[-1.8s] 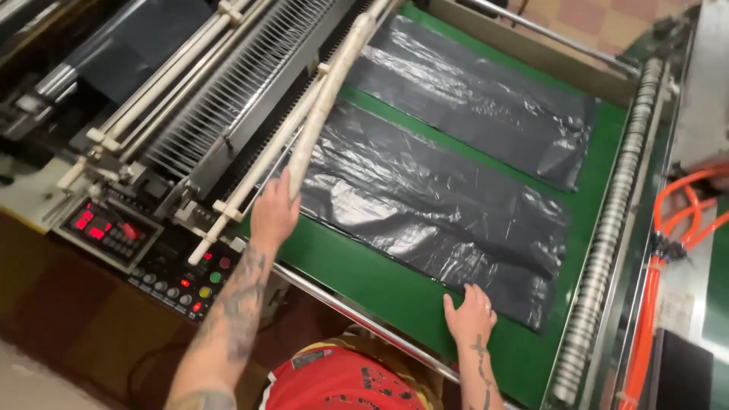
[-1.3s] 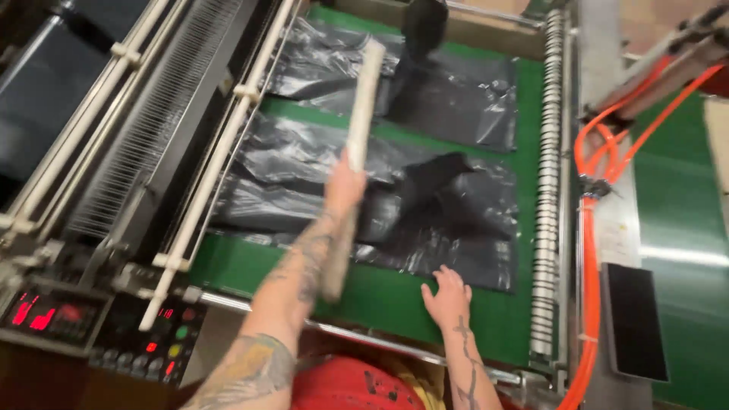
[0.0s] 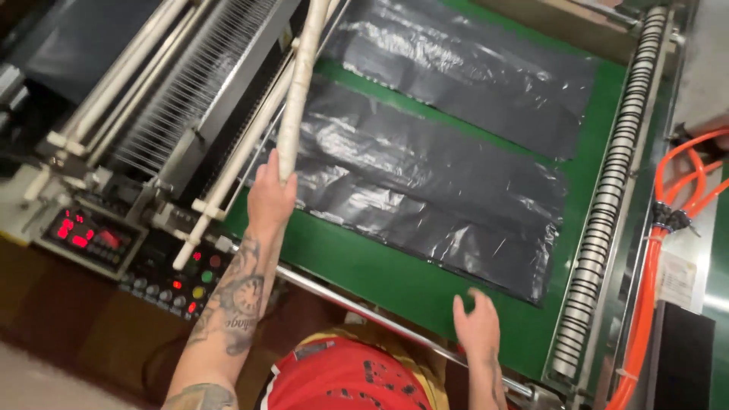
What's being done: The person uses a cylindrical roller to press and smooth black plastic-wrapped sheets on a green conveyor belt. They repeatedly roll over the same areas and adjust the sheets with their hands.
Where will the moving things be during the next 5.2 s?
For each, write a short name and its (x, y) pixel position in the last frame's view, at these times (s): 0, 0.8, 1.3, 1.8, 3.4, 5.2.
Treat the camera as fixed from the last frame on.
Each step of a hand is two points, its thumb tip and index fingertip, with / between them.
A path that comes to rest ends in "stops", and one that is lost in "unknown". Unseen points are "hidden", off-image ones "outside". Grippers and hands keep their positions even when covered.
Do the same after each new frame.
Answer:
long white wrapped roller stick: (289, 134) (482, 199) (329, 190) (297, 105) (295, 112) (295, 190)
left hand: (294, 175)/(274, 150) (487, 197)/(480, 184) (312, 240)/(305, 210) (299, 148)/(283, 120) (298, 153)/(280, 126) (299, 230)/(283, 207)
right hand: (458, 298)/(470, 291) (446, 322)/(456, 320) (434, 285)/(459, 264) (437, 285)/(457, 269) (443, 330)/(450, 345) (585, 355)/(598, 282)

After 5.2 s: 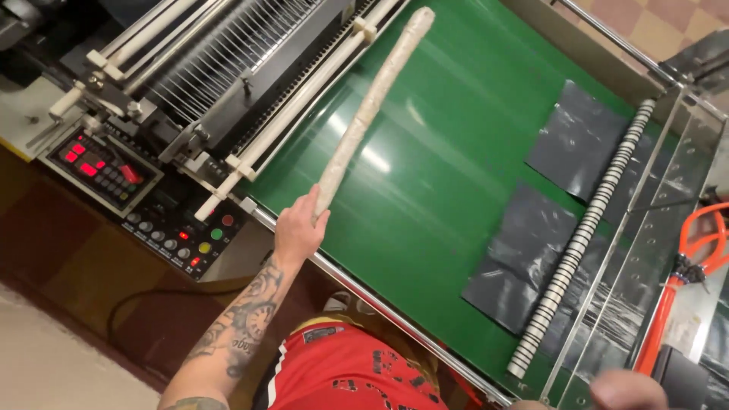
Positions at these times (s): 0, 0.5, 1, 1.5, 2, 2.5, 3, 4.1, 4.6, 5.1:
long white wrapped roller stick: (335, 173) (347, 100) (501, 201) (426, 225) (373, 219) (361, 195) (386, 101) (345, 171) (359, 93) (505, 222)
left hand: (330, 213)/(319, 187) (345, 130)/(333, 102) (505, 209)/(506, 191) (408, 239)/(417, 215) (355, 257)/(353, 229) (347, 229)/(343, 201) (383, 130)/(379, 101) (327, 208)/(322, 181) (353, 128)/(345, 96) (510, 231)/(503, 213)
right hand: (641, 394)/(661, 329) (447, 340)/(452, 360) (442, 340)/(448, 358) (453, 313)/(462, 313) (442, 282)/(467, 270) (438, 286)/(464, 271) (438, 287)/(461, 272) (448, 286)/(469, 275) stops

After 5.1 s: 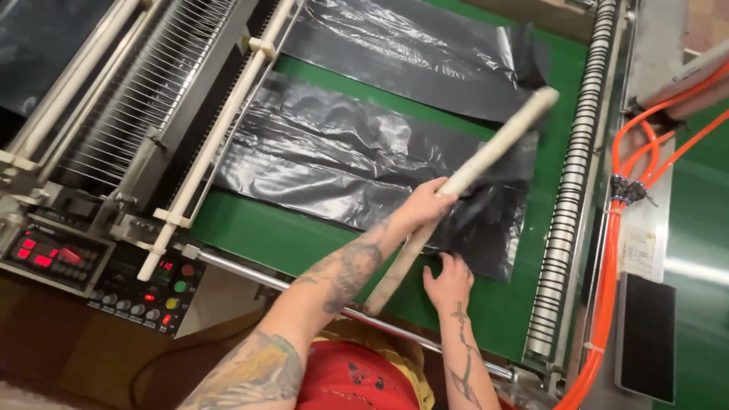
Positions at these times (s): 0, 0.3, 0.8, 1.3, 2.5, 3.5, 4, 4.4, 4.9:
long white wrapped roller stick: (453, 188) (340, 158) (237, 174) (350, 129) (238, 149) (448, 167) (300, 192) (259, 114) (456, 184)
left hand: (459, 195)/(451, 179) (343, 172)/(340, 151) (251, 212)/(221, 188) (359, 144)/(344, 123) (246, 194)/(227, 165) (457, 170)/(446, 147) (289, 235)/(282, 207) (263, 158)/(246, 127) (471, 191)/(454, 165)
right hand: (427, 268)/(442, 253) (426, 263)/(456, 244) (444, 253)/(457, 251) (434, 266)/(447, 254) (430, 262)/(447, 252) (433, 268)/(447, 258) (429, 262)/(447, 250) (429, 267)/(445, 253) (427, 277)/(447, 268)

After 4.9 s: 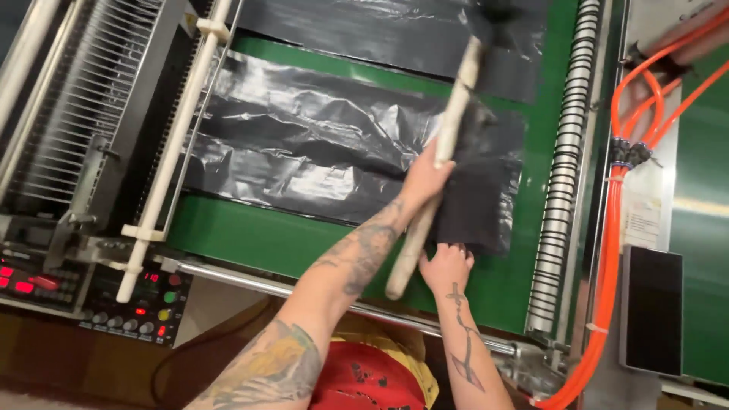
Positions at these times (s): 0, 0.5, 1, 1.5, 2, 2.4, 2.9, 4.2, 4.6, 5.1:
long white wrapped roller stick: (442, 157) (343, 224) (207, 153) (376, 129) (379, 199) (250, 212) (226, 108) (222, 179) (224, 125) (447, 167)
left hand: (458, 162)/(438, 136) (330, 257)/(329, 228) (223, 190)/(194, 164) (382, 144)/(371, 124) (370, 226)/(368, 191) (256, 260)/(235, 234) (241, 158)/(213, 127) (237, 227)/(210, 200) (239, 148)/(213, 120) (459, 167)/(444, 148)
right hand: (422, 256)/(442, 244) (426, 241)/(434, 240) (423, 242)/(442, 229) (424, 247)/(443, 234) (429, 240)/(436, 244) (419, 244)/(437, 229) (421, 249)/(436, 230) (420, 242)/(437, 229) (418, 245)/(432, 233) (433, 250)/(439, 246)

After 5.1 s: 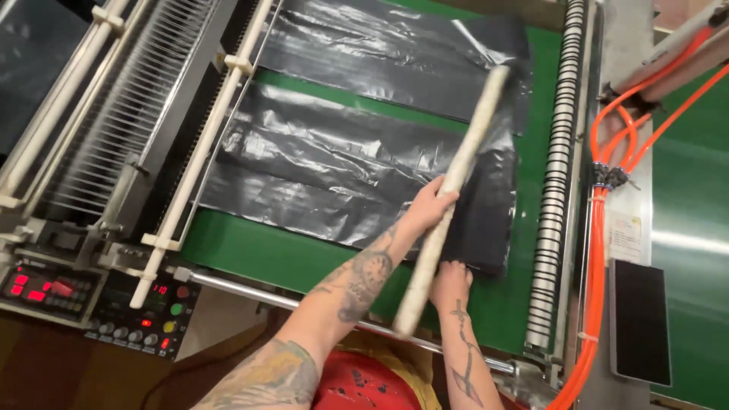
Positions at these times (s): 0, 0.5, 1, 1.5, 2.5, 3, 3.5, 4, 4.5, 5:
long white wrapped roller stick: (450, 191) (305, 207) (225, 159) (412, 176) (232, 189) (279, 161) (364, 206) (326, 228) (318, 242) (260, 235)
left hand: (461, 191)/(447, 175) (294, 259)/(283, 228) (241, 203)/(217, 178) (421, 182)/(409, 163) (245, 228)/(222, 206) (284, 201)/(269, 173) (347, 245)/(344, 213) (320, 278)/(308, 251) (321, 284)/(306, 262) (275, 267)/(249, 250)
right hand: (437, 272)/(442, 268) (428, 259)/(432, 259) (421, 262)/(436, 253) (422, 267)/(435, 260) (425, 261)/(437, 255) (411, 314)/(420, 309) (599, 400)/(648, 390) (705, 391)/(692, 315) (700, 394)/(683, 290) (636, 391)/(652, 324)

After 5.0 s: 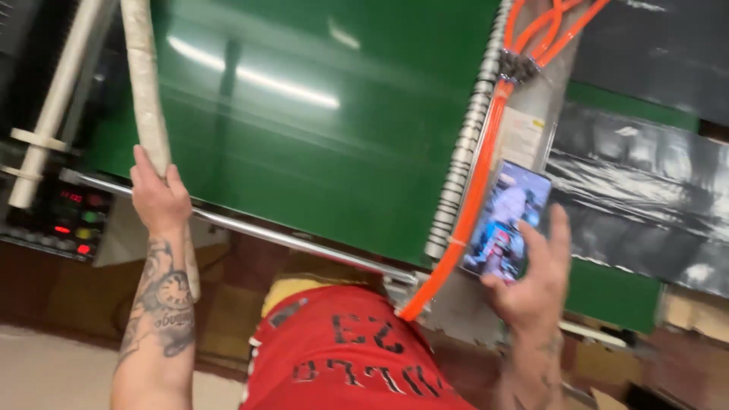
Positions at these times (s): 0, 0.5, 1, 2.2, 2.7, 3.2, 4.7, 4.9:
long white wrapped roller stick: (153, 131) (316, 53) (301, 95) (134, 103) (282, 58) (299, 118) (355, 95) (286, 130)
left hand: (175, 167)/(140, 146) (318, 59)/(314, 50) (296, 112)/(302, 91) (147, 154)/(121, 131) (283, 73)/(273, 53) (286, 152)/(287, 120) (352, 109)/(348, 83) (272, 159)/(272, 125)
right hand: (483, 284)/(524, 225) (488, 352)/(498, 332) (307, 229)/(319, 222) (329, 194)/(348, 172) (336, 199)/(352, 180) (344, 189)/(350, 182) (345, 197)/(358, 183) (346, 191)/(354, 182)

